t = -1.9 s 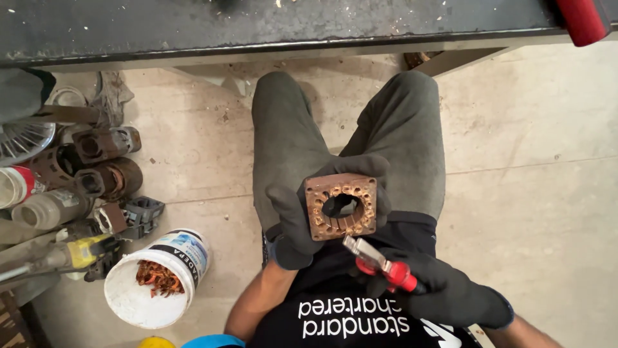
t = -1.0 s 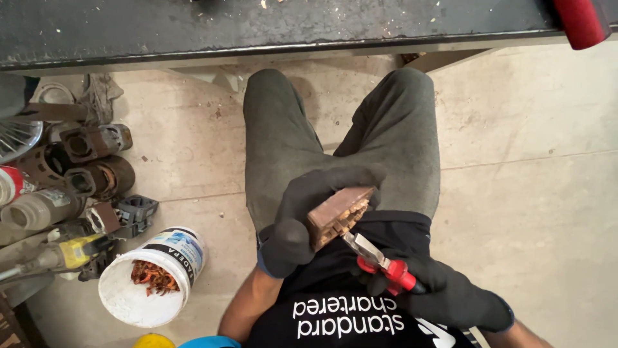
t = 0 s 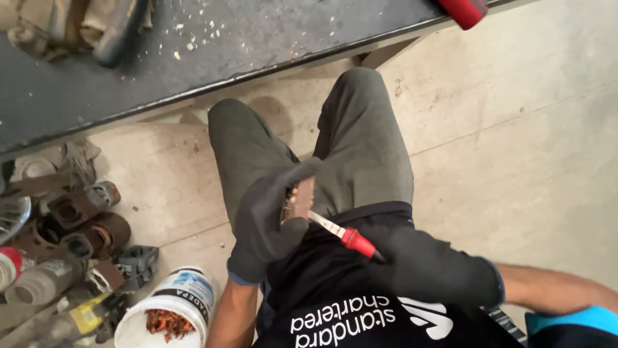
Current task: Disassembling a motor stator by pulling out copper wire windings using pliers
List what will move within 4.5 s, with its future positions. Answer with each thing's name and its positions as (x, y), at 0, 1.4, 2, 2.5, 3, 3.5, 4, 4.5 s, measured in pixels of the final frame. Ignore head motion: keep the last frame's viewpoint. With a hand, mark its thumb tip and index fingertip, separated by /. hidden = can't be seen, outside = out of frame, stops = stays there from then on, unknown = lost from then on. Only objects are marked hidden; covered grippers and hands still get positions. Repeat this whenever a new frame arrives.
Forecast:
square brown motor stator: (298, 202) outside outside outside outside outside (244, 1) outside
red-handled pliers: (353, 238) (313, 99) (316, 103) (312, 85) (314, 75) (299, 81) (335, 82) (363, 106)
left hand: (304, 213)/(311, 166) outside outside outside outside outside outside outside
right hand: (362, 264)/(343, 236) (321, 132)/(332, 124) (314, 162)/(297, 132) (326, 135)/(321, 101) (329, 126)/(321, 93) (307, 133)/(306, 107) (358, 136)/(337, 106) (365, 155)/(361, 143)

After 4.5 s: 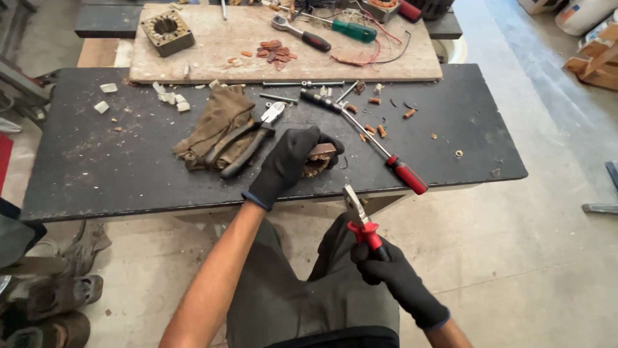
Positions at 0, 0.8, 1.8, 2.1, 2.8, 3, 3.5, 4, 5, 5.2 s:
square brown motor stator: (320, 159) (318, 157) (329, 166) (316, 143) (302, 145) (307, 146) (317, 143) (305, 145) stops
red-handled pliers: (365, 230) (329, 209) (340, 228) (360, 261) (390, 159) (385, 160) (358, 174) (332, 195) (332, 199) (336, 201)
pale copper winding piece: hidden hidden hidden (342, 210) hidden hidden hidden (326, 123) stops
left hand: (317, 127)/(341, 151) (311, 129)/(338, 148) (316, 152)/(339, 156) (301, 127)/(323, 127) (303, 123)/(322, 122) (318, 134)/(324, 117) (316, 129)/(336, 128) (301, 124)/(325, 123) (306, 127)/(327, 126) (302, 129)/(326, 129)
right hand: (365, 267)/(362, 256) (324, 255)/(310, 224) (343, 272)/(337, 228) (358, 299)/(350, 285) (395, 185)/(367, 156) (389, 201)/(361, 165) (368, 225)/(342, 187) (339, 242)/(315, 210) (340, 237)/(324, 215) (344, 242)/(328, 221)

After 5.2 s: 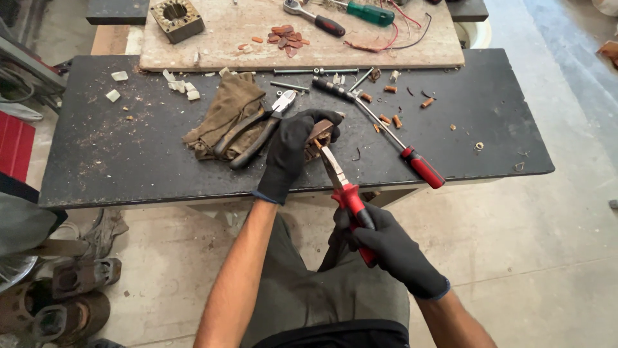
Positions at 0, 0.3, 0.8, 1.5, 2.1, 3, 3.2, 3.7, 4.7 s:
red-handled pliers: (348, 195) (390, 182) (347, 186) (347, 185) (399, 226) (349, 178) (348, 179) (348, 181) (347, 192)
copper winding piece: (318, 144) (367, 122) hidden hidden hidden hidden hidden hidden hidden
left hand: (314, 121)/(339, 120) (310, 117)/(336, 120) (312, 119)/(336, 119) (324, 116)/(344, 128) (313, 118)/(337, 119) (317, 111)/(340, 111) (318, 117)/(343, 118) (325, 116)/(346, 125) (323, 127)/(343, 126)
right hand: (355, 236)/(340, 215) (395, 227)/(380, 211) (367, 236)/(329, 201) (342, 229)/(329, 207) (408, 270)/(399, 256) (363, 226)/(332, 199) (361, 227)/(332, 200) (342, 225)/(328, 205) (354, 243)/(353, 223)

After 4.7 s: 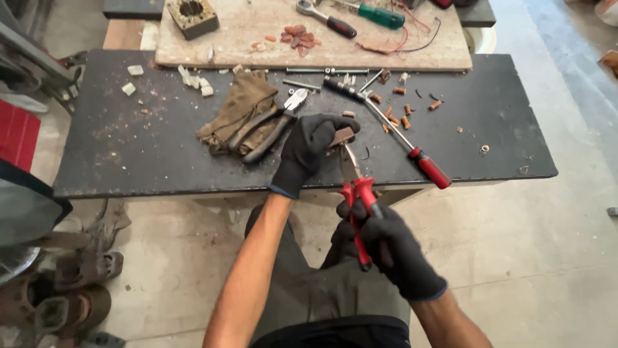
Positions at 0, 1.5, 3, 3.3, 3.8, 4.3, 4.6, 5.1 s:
square brown motor stator: (341, 138) (347, 143) (325, 132) (322, 132) (330, 134) (335, 129) stops
red-handled pliers: (358, 189) (367, 195) (360, 208) (411, 197) (379, 174) (354, 179) (356, 179) (360, 178)
copper winding piece: hidden hidden (338, 153) (392, 136) (398, 109) stops
left hand: (336, 125)/(355, 125) (341, 128)/(362, 125) (318, 102)/(309, 118) (310, 101)/(311, 97) (323, 107)/(336, 110) (324, 109)/(340, 111) (327, 114)/(340, 113) (333, 119)/(338, 120)
right hand: (365, 238)/(363, 220) (392, 237)/(395, 218) (363, 236)/(368, 234) (431, 247)/(422, 232) (395, 223)/(356, 189) (361, 226)/(335, 197) (365, 227)/(337, 200) (368, 222)/(344, 201)

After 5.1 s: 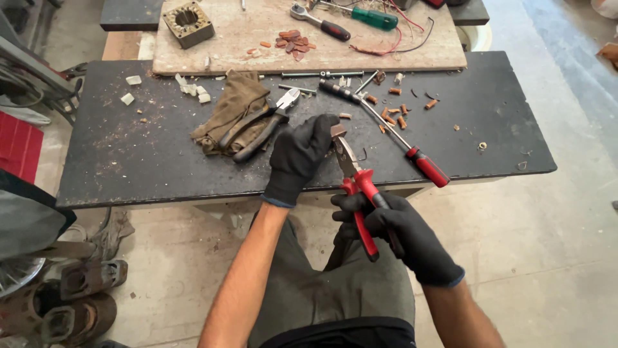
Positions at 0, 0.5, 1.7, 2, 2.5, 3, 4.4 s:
red-handled pliers: (358, 181) (356, 190) (396, 172) (354, 186) (348, 183) (356, 185) (352, 178)
left hand: (330, 123)/(335, 124) (333, 128)/(338, 125) (321, 110)/(319, 123) (325, 117)/(321, 126) (328, 121)/(320, 132) (348, 136)/(337, 125) (338, 114)/(332, 119)
right hand: (367, 224)/(343, 204) (354, 222)/(343, 210) (407, 213)/(373, 181) (377, 236)/(334, 201) (367, 232)/(329, 200) (370, 229)/(353, 209) (375, 222)/(332, 199)

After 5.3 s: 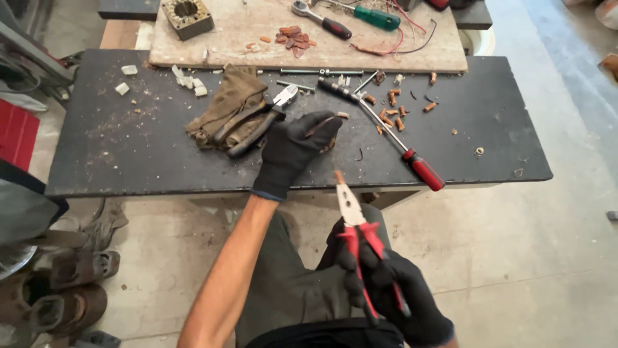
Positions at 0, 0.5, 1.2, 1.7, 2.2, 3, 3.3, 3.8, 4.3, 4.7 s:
square brown motor stator: (323, 132) (322, 133) (322, 131) (326, 134) (319, 134) (317, 126) (318, 126) (322, 131) (315, 119) (323, 122)
red-handled pliers: (359, 232) (378, 177) (354, 181) (356, 205) (412, 154) (343, 174) (344, 174) (346, 179) (430, 148) (359, 178)
copper winding piece: hidden hidden hidden hidden hidden hidden hidden hidden (431, 93) (427, 139)
left hand: (335, 126)/(334, 115) (339, 121)/(332, 114) (340, 125)/(334, 116) (342, 137)/(338, 118) (335, 120)/(327, 110) (318, 122)/(317, 104) (318, 121)/(329, 106) (341, 147)/(343, 119) (327, 108)/(320, 93) (336, 117)/(329, 99)
right hand: (378, 280)/(378, 266) (407, 213)/(355, 190) (370, 202)/(346, 191) (371, 245)/(344, 209) (431, 193)/(393, 160) (363, 218)/(326, 196) (360, 214)/(331, 194) (345, 216)/(336, 200) (436, 183)/(416, 160) (378, 220)/(339, 195)

